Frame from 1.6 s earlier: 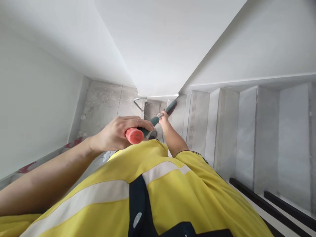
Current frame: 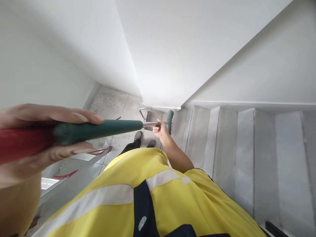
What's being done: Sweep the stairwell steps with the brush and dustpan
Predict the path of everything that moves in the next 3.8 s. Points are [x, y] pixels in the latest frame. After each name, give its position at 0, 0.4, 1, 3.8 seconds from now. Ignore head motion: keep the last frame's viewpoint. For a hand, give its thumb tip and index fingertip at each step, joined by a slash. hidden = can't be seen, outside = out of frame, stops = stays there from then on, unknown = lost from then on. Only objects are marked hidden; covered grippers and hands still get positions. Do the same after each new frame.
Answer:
green-handled broom: [148, 125] [148, 119] [134, 117] hidden
pole tool with red grip: hidden hidden [62, 143] [75, 122]
right hand: [157, 120]/[159, 124] [156, 114]/[159, 116] [144, 113]/[148, 114] unknown

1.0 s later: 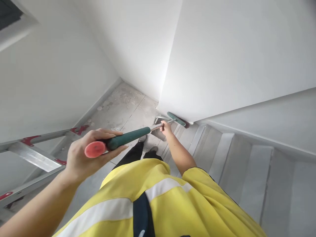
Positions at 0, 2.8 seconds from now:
pole tool with red grip: [96, 149] [101, 119]
left hand: [124, 142]/[111, 136] [112, 116]/[112, 114]

